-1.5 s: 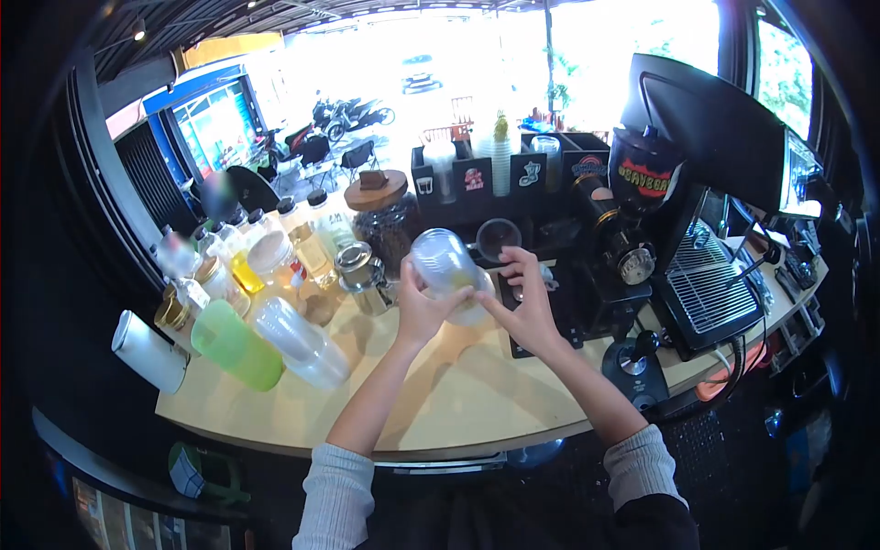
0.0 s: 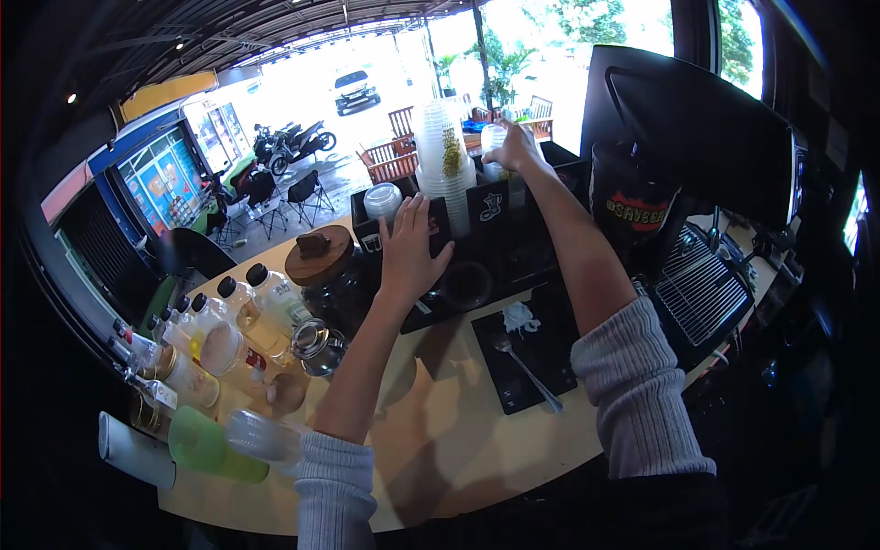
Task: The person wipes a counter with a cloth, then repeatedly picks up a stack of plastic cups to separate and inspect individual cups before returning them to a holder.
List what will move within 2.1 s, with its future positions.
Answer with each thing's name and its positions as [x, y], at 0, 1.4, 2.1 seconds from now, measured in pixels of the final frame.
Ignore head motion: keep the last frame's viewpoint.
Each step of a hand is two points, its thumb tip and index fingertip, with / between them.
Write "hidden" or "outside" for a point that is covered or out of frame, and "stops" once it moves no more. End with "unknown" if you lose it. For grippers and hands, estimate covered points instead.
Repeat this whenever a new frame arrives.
short stack of clear plastic cups: [495, 146] [493, 208] [493, 208]
tall stack of clear plastic cups: [267, 440] [267, 440] [334, 406]
left hand: [447, 244]/[424, 199] [307, 440]/[296, 435] [368, 458]/[321, 410]
right hand: [483, 157]/[498, 119] [353, 436]/[350, 409] [355, 458]/[351, 391]

